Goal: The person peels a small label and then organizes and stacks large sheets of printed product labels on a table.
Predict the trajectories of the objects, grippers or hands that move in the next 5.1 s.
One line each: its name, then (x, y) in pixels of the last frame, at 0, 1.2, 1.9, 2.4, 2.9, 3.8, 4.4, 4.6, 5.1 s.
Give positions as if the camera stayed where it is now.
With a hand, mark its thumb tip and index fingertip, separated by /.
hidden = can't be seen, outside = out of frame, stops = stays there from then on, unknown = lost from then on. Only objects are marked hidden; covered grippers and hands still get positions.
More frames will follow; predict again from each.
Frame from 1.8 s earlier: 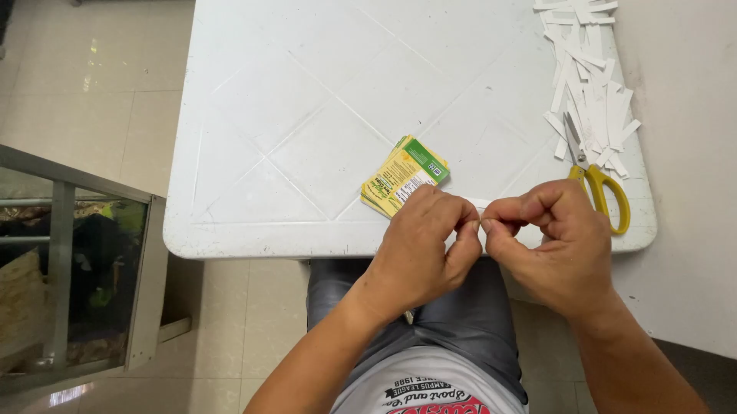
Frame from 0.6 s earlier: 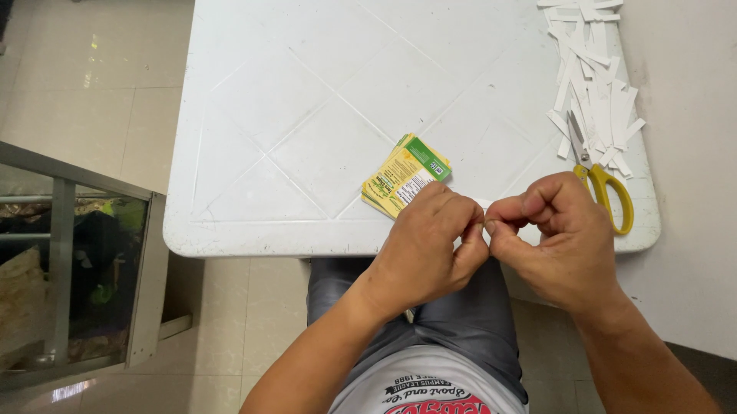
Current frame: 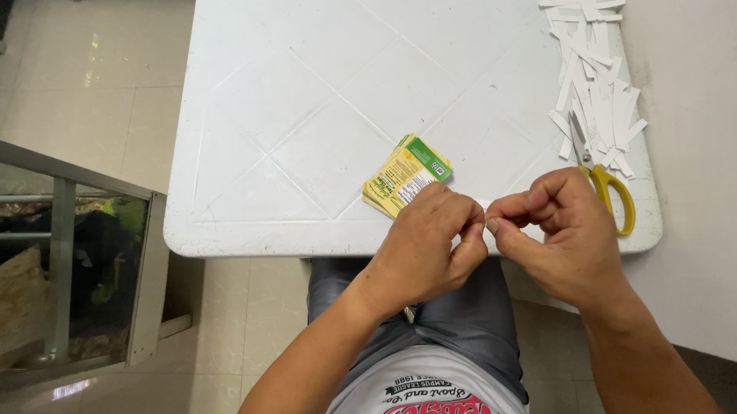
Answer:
long white paper strip: (485, 207) (490, 215) (488, 214) (493, 178) (490, 179) (472, 196) (482, 190) stops
left hand: (476, 226)/(471, 231) (480, 221)/(475, 226) (476, 220)/(475, 226) (471, 218)/(472, 222) (465, 215)/(463, 220) (463, 219)/(456, 226) (465, 221)/(460, 225) stops
right hand: (493, 227)/(531, 207) (500, 224)/(545, 206) (497, 217)/(545, 200) (494, 220)/(538, 212) (491, 213)/(528, 215) (484, 216)/(514, 217) (489, 226)/(519, 221) (490, 225)/(516, 218) (490, 226)/(522, 207)

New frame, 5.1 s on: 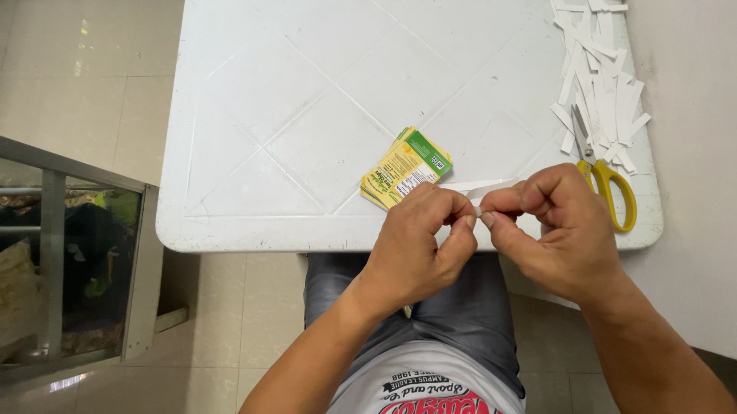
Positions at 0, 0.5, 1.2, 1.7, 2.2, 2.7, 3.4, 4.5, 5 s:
long white paper strip: (485, 189) (488, 176) (459, 195) (453, 194) (458, 192) (461, 191) (445, 217) (462, 222) (447, 218)
left hand: (466, 219)/(462, 226) (461, 221)/(457, 228) (434, 223)/(429, 236) (442, 228)/(436, 235) (448, 228)/(443, 233) (452, 228)/(447, 233) (407, 218)/(412, 221) (476, 242)/(433, 201) (461, 224)/(428, 203)
right hand: (490, 223)/(524, 204) (480, 218)/(510, 212) (463, 228)/(487, 214) (462, 228)/(481, 212) (469, 227)/(495, 210) (476, 227)/(512, 205) (479, 224)/(460, 203) (497, 239)/(485, 232) (475, 242)/(467, 212)

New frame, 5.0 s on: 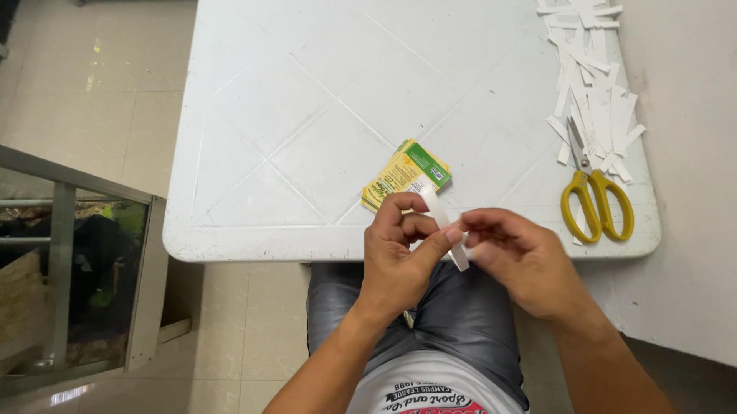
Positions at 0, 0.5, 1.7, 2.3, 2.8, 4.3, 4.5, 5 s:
stack of yellow and green labels: (407, 179) (407, 179) (407, 179) (407, 179) (407, 179) (412, 184) (418, 183) (426, 200)
long white paper strip: (446, 225) (491, 180) (432, 221) (508, 235) (586, 260) (600, 183) (608, 182) (597, 130)
left hand: (458, 231)/(426, 211) (485, 211)/(444, 128) (433, 245)/(406, 181) (426, 223)/(384, 149) (514, 236)/(524, 196) (425, 224)/(395, 182) (421, 219)/(404, 174) (428, 239)/(405, 199)
right hand: (473, 249)/(465, 220) (467, 243)/(472, 190) (439, 209)/(430, 202) (530, 215)/(528, 202) (651, 256)/(647, 244) (647, 202)/(635, 184) (660, 201)/(641, 187) (633, 164)/(616, 144)

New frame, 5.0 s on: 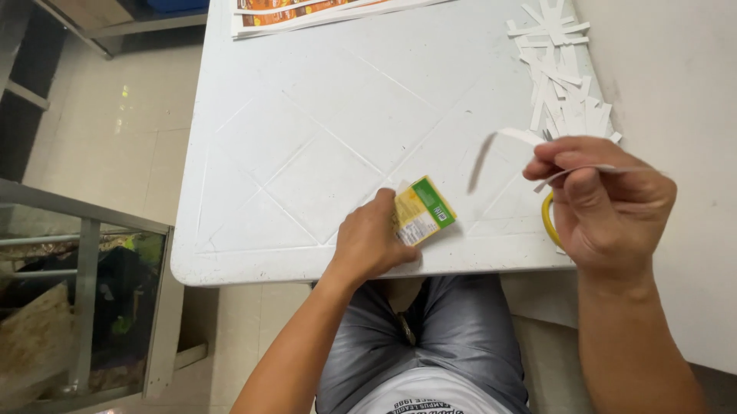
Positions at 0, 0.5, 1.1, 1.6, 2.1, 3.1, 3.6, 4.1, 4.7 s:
stack of yellow and green labels: (409, 219) (366, 207) (405, 216) (415, 220) (414, 214) (401, 209) (403, 213) (402, 222) (413, 232)
long white paper strip: (544, 147) (438, 272) (440, 270) (450, 264) (452, 266) (453, 268) (458, 275) (459, 299) (446, 286)
left hand: (414, 256)/(391, 218) (382, 246)/(369, 188) (420, 235)/(387, 202) (423, 251)/(393, 193) (408, 245)/(414, 176) (406, 240)/(382, 172) (402, 247)/(390, 212) (405, 260)/(385, 223) (420, 273)/(397, 232)
right hand: (577, 177)/(563, 159) (447, 297)/(438, 289) (454, 294)/(443, 286) (463, 286)/(454, 277) (469, 287)/(458, 280) (475, 289)/(464, 281) (481, 296)/(470, 287) (486, 328)/(473, 308) (465, 312)/(457, 302)

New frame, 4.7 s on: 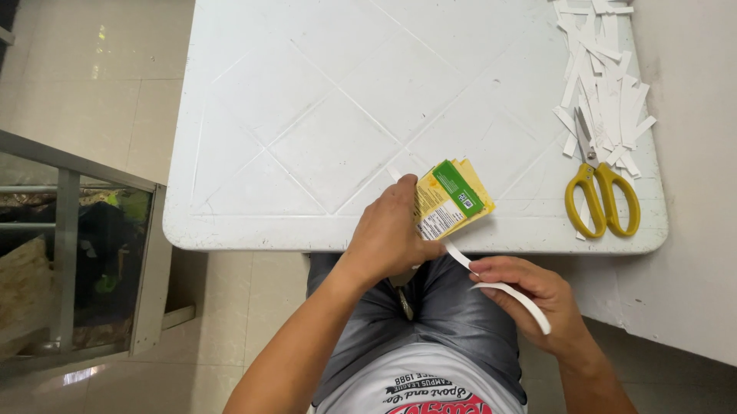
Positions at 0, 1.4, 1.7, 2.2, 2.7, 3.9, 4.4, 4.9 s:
stack of yellow and green labels: (441, 205) (439, 221) (448, 216) (453, 212) (431, 224) (441, 226) (461, 207) (453, 217)
long white paper strip: (466, 263) (464, 238) (470, 233) (472, 216) (459, 226) (457, 230) (472, 221) (449, 226)
left hand: (439, 248)/(417, 204) (397, 174)/(396, 138) (447, 195)/(451, 162) (442, 223)/(442, 188) (430, 226)/(410, 177) (426, 264)/(420, 218) (434, 216)/(451, 195) (416, 234)/(437, 196)
right hand: (484, 291)/(477, 281) (463, 238)/(458, 232) (463, 233)/(461, 228) (467, 221)/(474, 213) (451, 231)/(456, 222) (457, 240)/(459, 228) (476, 228)/(483, 217) (465, 244)/(462, 236)

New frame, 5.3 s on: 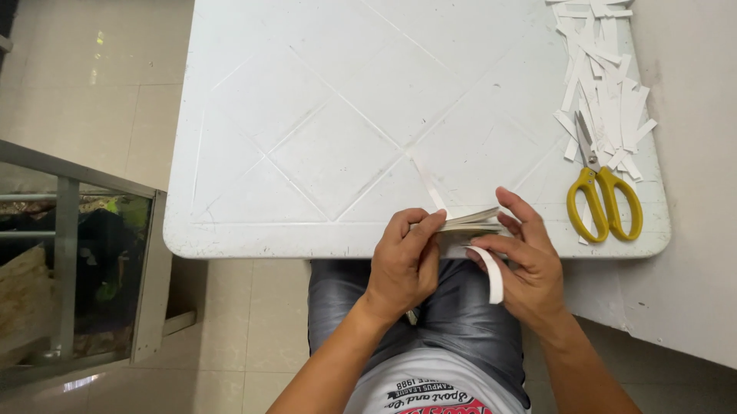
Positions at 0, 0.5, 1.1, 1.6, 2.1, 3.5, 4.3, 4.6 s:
stack of yellow and green labels: (454, 222) (453, 224) (452, 230) (458, 230) (459, 222) (445, 214) (445, 208) (448, 208)
long white paper strip: (451, 235) (451, 234) (455, 234) (453, 222) (453, 213) (450, 205) (452, 186) (455, 188)
left hand: (430, 235)/(444, 213) (430, 243)/(445, 214) (453, 236)/(448, 223) (454, 240)/(450, 228) (458, 233)/(452, 219) (444, 208)/(438, 205) (447, 191)/(441, 193) (444, 190)/(438, 189)
right hand: (468, 253)/(474, 242) (459, 235)/(460, 225) (458, 249)/(458, 233) (441, 164)/(444, 131) (451, 135)/(447, 129) (459, 199)/(453, 192) (445, 225)/(443, 212) (454, 212)/(467, 192)

